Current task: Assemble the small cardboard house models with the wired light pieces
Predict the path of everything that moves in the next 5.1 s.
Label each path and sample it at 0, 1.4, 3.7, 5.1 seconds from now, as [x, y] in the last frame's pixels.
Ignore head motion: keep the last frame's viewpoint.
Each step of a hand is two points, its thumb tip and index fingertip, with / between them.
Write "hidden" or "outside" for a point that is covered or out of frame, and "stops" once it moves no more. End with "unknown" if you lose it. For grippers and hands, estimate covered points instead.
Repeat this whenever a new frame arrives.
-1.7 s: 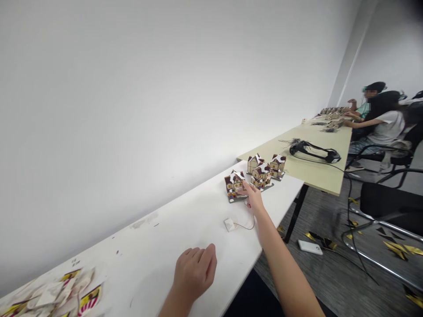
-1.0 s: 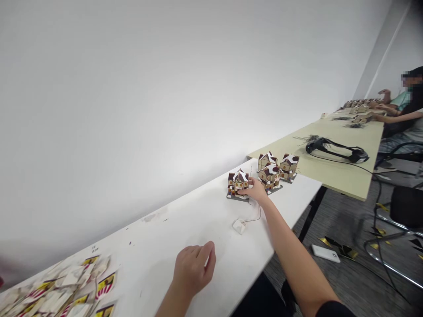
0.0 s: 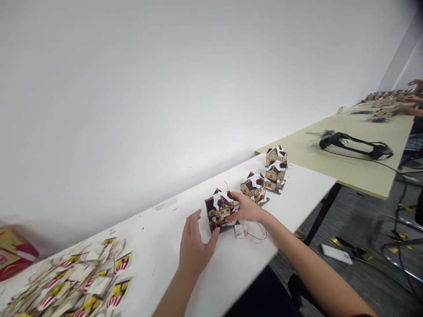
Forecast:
cardboard house model with snowy roof: [221, 210] [213, 216] [194, 220] [183, 219]
wired light piece with striped awning: [239, 231] [239, 231] [248, 207] hidden
cardboard house model with snowy roof: [254, 188] [245, 189] stops
left hand: [214, 228]/[201, 210] [215, 228]/[195, 208] [196, 216]/[180, 212] [183, 214]/[169, 219]
right hand: [227, 221]/[224, 202] [239, 190]/[255, 177] [243, 155]/[237, 164] [207, 206]/[208, 209]

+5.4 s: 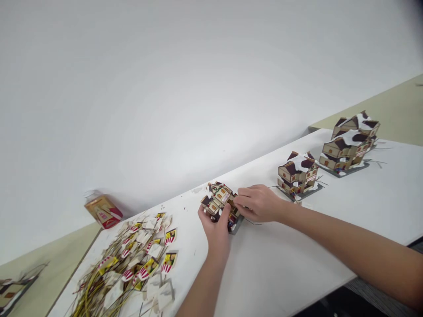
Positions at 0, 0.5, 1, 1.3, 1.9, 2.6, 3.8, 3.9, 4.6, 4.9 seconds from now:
left hand: [226, 203]/[208, 200] [224, 202]/[207, 199] [225, 201]/[207, 198] [225, 201]/[207, 199] [224, 202]/[208, 199] [225, 200]/[207, 198] [220, 199]/[207, 201] stops
right hand: [239, 204]/[240, 206] [236, 211]/[236, 214] [241, 214]/[237, 215] [246, 220]/[238, 215] [236, 219]/[233, 214] [239, 215]/[234, 212] [243, 201]/[249, 207] [243, 202]/[247, 206] [251, 166]/[255, 172] [243, 176]/[254, 180]

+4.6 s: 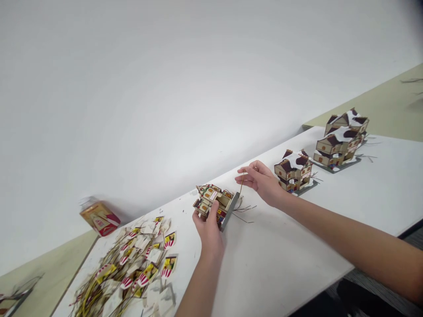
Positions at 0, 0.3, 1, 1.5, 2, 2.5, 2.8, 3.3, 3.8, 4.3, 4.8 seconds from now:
wired light piece with striped awning: hidden hidden [237, 189] [237, 182] [226, 199] [225, 201] [225, 201] [227, 203] [227, 203] [228, 206] [228, 208]
left hand: [215, 200]/[203, 203] [215, 200]/[200, 203] [211, 201]/[198, 203] [213, 200]/[198, 203] [215, 201]/[202, 203] [215, 202]/[202, 202] [215, 202]/[201, 202] [223, 202]/[202, 202] stops
right hand: [246, 166]/[251, 172] [240, 176]/[250, 180] [240, 194]/[238, 191] [238, 183]/[237, 182] [234, 204]/[226, 204] [230, 208]/[226, 201] [230, 207]/[232, 201] [231, 204]/[234, 204] [230, 201]/[233, 203] [228, 203]/[232, 194] [226, 206]/[227, 205]

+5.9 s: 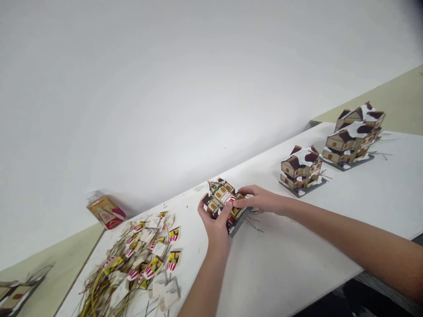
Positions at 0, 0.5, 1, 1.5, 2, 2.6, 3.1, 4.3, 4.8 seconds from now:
right hand: [233, 205]/[233, 203] [238, 218]/[235, 207] [239, 219]/[234, 190] [238, 221]/[232, 195] [235, 212]/[230, 195] [234, 205]/[230, 198] stops

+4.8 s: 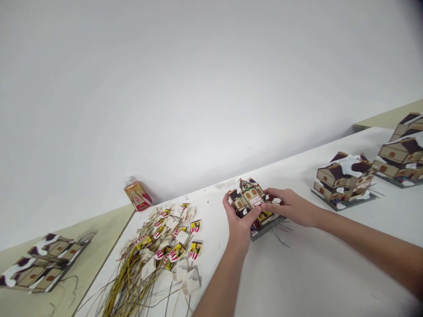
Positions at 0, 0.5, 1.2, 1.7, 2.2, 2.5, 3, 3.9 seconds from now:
left hand: [259, 205]/[233, 192] [260, 205]/[234, 192] [264, 206]/[235, 190] [263, 206]/[231, 190] [262, 205]/[229, 189] [264, 205]/[229, 189] [266, 207]/[228, 186] [273, 214]/[226, 189]
right hand: [262, 205]/[257, 200] [262, 205]/[258, 201] [264, 206]/[259, 198] [263, 206]/[258, 194] [264, 205]/[259, 195] [266, 206]/[260, 196] [268, 206]/[261, 194] [271, 212]/[260, 195]

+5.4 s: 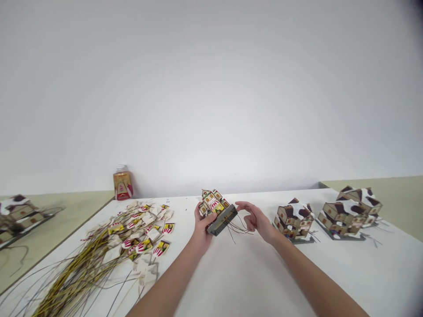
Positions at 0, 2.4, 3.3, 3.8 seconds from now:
cardboard house model with snowy roof: [216, 210] outside outside outside
wired light piece with striped awning: hidden hidden [128, 261] [232, 229]
left hand: [215, 212]/[204, 201] outside [119, 255]/[119, 252] [225, 221]/[225, 212]
right hand: [250, 206]/[237, 205] [230, 234]/[228, 227] [231, 232]/[230, 225] [237, 216]/[231, 220]

